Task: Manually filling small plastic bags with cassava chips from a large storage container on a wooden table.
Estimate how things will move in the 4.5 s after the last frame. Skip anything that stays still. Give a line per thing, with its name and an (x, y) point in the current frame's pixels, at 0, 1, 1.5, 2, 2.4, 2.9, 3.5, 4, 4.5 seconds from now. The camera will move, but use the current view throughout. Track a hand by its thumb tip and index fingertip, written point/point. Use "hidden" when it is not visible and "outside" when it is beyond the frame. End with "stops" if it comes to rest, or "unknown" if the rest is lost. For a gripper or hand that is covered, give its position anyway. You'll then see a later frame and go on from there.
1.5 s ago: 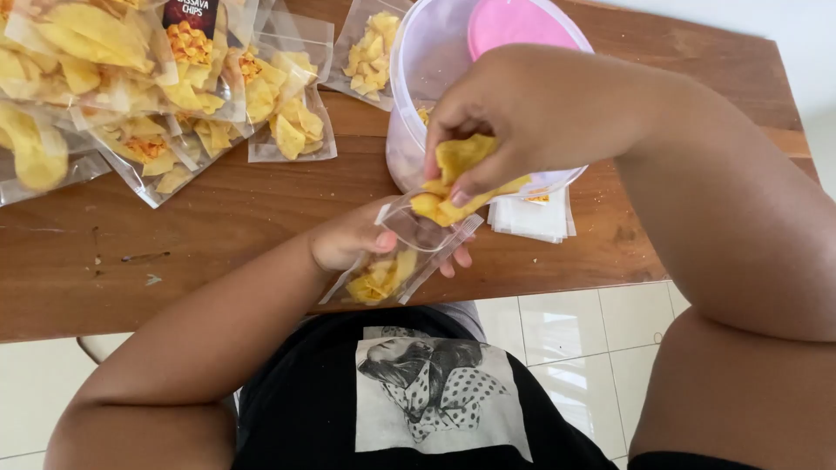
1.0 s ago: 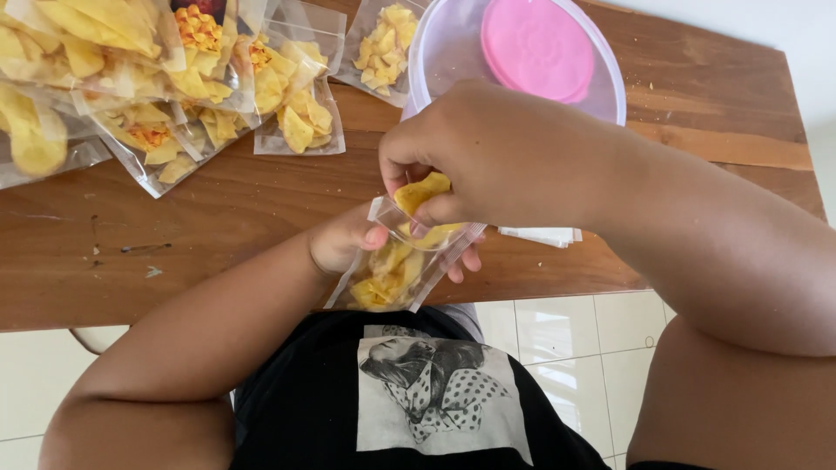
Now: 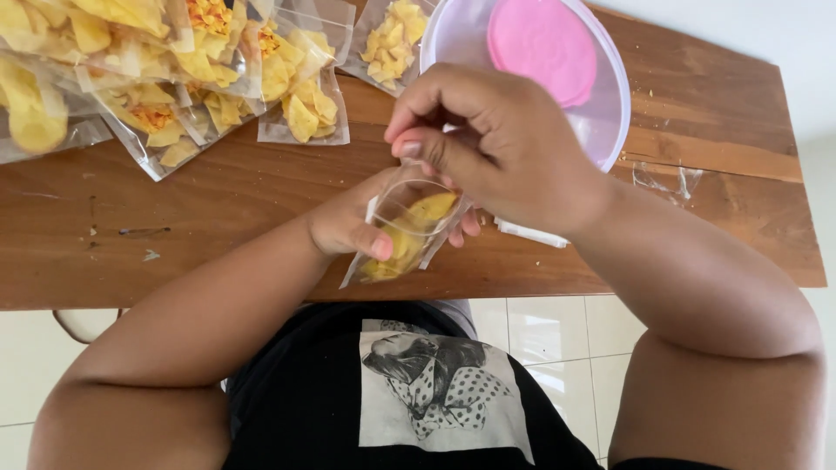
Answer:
clear zip bag of cassava chips: (402, 232) (399, 227) (407, 199) (424, 198) (408, 203) (408, 225) (383, 245) (434, 210) (435, 242)
small pinch of cassava chips: hidden hidden hidden hidden (494, 159) (465, 128) hidden hidden hidden
left hand: (399, 253)/(468, 193) (400, 241)/(465, 208) (427, 247)/(447, 158) (440, 248)/(464, 169) (422, 231)/(453, 167) (400, 234)/(467, 201) (399, 227)/(453, 193) (441, 221)/(444, 189) (445, 216)/(444, 214)
right hand: (405, 131)/(402, 142) (430, 180)/(433, 179) (475, 104)/(472, 102) (474, 178)/(448, 187) (490, 158)/(479, 170) (472, 125)/(463, 113) (426, 257)/(424, 245) (473, 211)/(482, 210) (468, 225)/(477, 229)

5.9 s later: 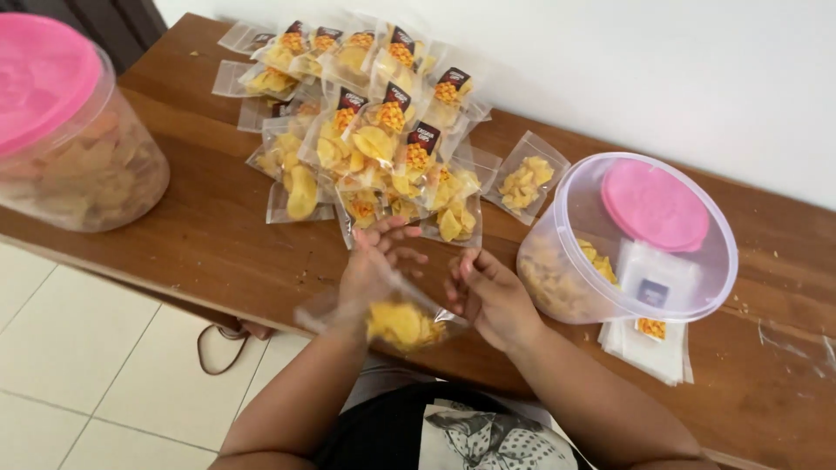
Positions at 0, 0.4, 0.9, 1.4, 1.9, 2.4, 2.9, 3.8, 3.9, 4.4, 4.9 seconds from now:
clear zip bag of cassava chips: (392, 321) (444, 353) (457, 362) (421, 328) (472, 188) (521, 166) stops
clear zip bag with dark cassava chips label: (650, 313) (650, 313) (650, 313) (650, 313) (650, 313) (650, 313) (642, 299) (594, 346) (600, 338) (567, 330) (540, 314)
left hand: (354, 226)/(402, 221) (408, 266)/(415, 248) (427, 296)/(435, 279) (406, 328)/(409, 316) (440, 217)/(435, 232) (462, 242)/(462, 241) (535, 326)/(540, 325) (576, 365)/(568, 353) (569, 374)/(569, 392) (553, 382)/(557, 371) (535, 365)/(535, 366)
right hand: (464, 262)/(464, 266) (465, 280)/(446, 289) (450, 311)/(466, 272) (467, 370)/(415, 310) (481, 211)/(481, 209) (524, 349)/(521, 347) (643, 323)/(670, 331) (544, 420)/(580, 356) (538, 400)/(574, 341) (535, 412)/(536, 316) (529, 377)/(518, 310)

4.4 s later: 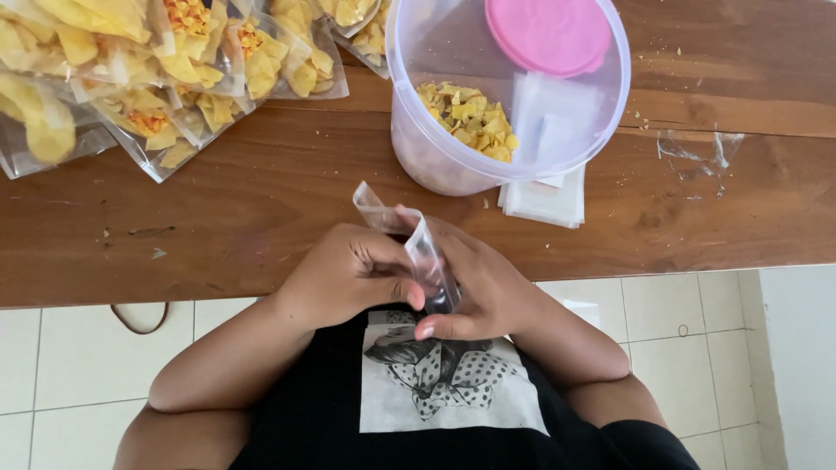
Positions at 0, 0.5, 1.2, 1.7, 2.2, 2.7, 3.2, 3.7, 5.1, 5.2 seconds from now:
clear zip bag with dark cassava chips label: (411, 245) (395, 219) (386, 230) (347, 216) (403, 235) (439, 246) (405, 153) (391, 132) outside outside
left hand: (433, 290)/(439, 273) (425, 264)/(427, 264) (437, 262)/(437, 211) (435, 232)/(444, 189) (422, 233)/(400, 168) (455, 311)/(503, 263) (381, 226)/(455, 172) (381, 198)/(446, 150) outside outside
right hand: (414, 332)/(401, 216) (409, 289)/(388, 209) (419, 263)/(435, 272) (395, 307)/(417, 249) (487, 273)/(438, 255) (478, 278)/(447, 275) (458, 161)/(413, 123) (454, 185)/(424, 174) (533, 46)/outside (556, 26)/outside

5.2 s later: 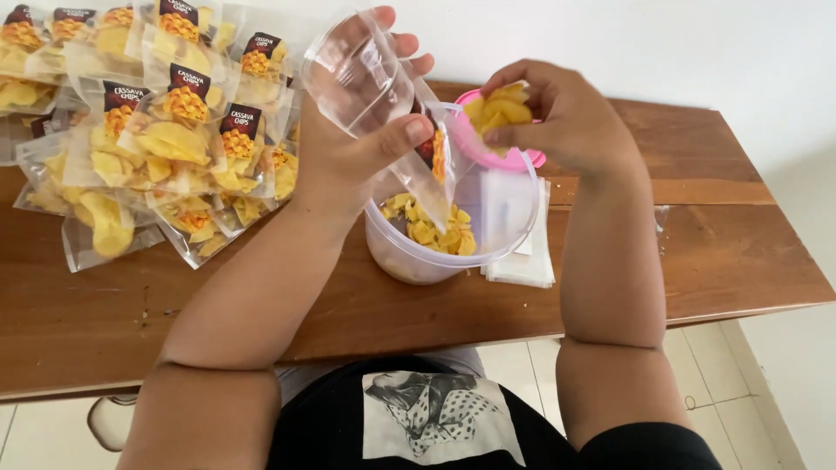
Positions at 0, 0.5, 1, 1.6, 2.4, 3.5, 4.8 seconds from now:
clear zip bag with dark cassava chips label: (389, 115) (447, 147) (457, 161) (459, 165) (454, 160) (452, 144) (437, 159)
handful of yellow cassava chips: (500, 112) (511, 102) (513, 122) (488, 130) (462, 147) hidden hidden
left hand: (418, 121)/(385, 21) (485, 196)/(455, 104) (490, 200)/(452, 109) (485, 216)/(469, 135) (483, 210)/(478, 127) (463, 180)/(444, 119) (462, 213)/(462, 132)
right hand: (494, 143)/(487, 99) (506, 132)/(505, 77) (495, 138)/(490, 108) (488, 158)/(473, 128) (493, 143)/(461, 137) (450, 249)/(446, 244) (458, 116)/(465, 99)

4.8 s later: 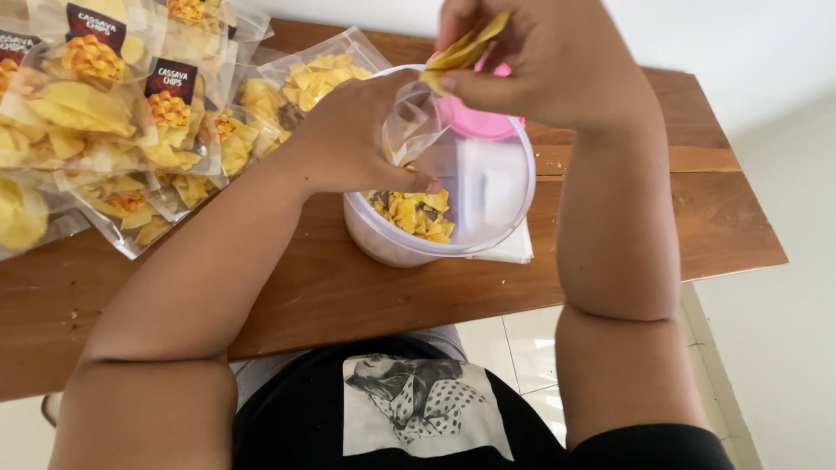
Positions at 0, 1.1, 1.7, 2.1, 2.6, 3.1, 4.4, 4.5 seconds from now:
clear zip bag with dark cassava chips label: (413, 131) (426, 106) (411, 101) (421, 112) (421, 112) (419, 108) (421, 116) (421, 118)
few flat cassava chips: (464, 52) (421, 123) hidden hidden hidden hidden hidden hidden
left hand: (442, 194)/(440, 99) (436, 136)/(440, 89) (458, 144)/(439, 47) (452, 175)/(437, 75) (452, 167)/(436, 66) (449, 164)/(439, 58) (454, 173)/(424, 64) (453, 172)/(425, 75)
right hand: (437, 80)/(447, 60) (525, 101)/(493, 114) (450, 195)/(448, 163) (430, 233)/(430, 207) (434, 245)/(419, 240) (431, 243)/(423, 243) (444, 97)/(419, 68) (449, 89)/(429, 73)

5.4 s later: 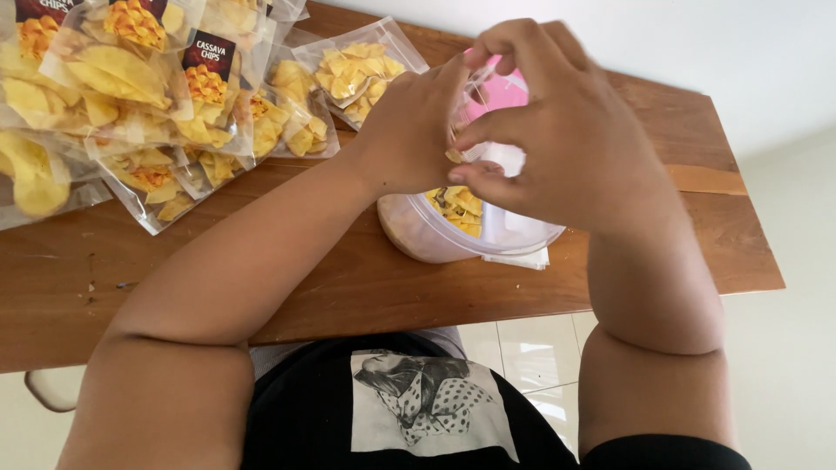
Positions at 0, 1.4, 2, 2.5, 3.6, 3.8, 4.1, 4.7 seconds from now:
clear zip bag with dark cassava chips label: (470, 111) (477, 106) (469, 110) (458, 157) (483, 174) (513, 142) (570, 127) (298, 114)
left hand: (503, 170)/(484, 75) (501, 170)/(487, 69) (493, 177)/(501, 65) (459, 131)/(509, 67) (485, 106)/(476, 118) (502, 123)/(505, 83) (493, 179)/(484, 90) (299, 151)/(265, 102)
right hand: (454, 168)/(460, 151) (473, 222)/(466, 229) (539, 48)/(557, 35) (488, 126)/(515, 114) (490, 114)/(595, 124) (508, 118)/(618, 153) (690, 154)/(808, 127) (276, 262)/(305, 181)

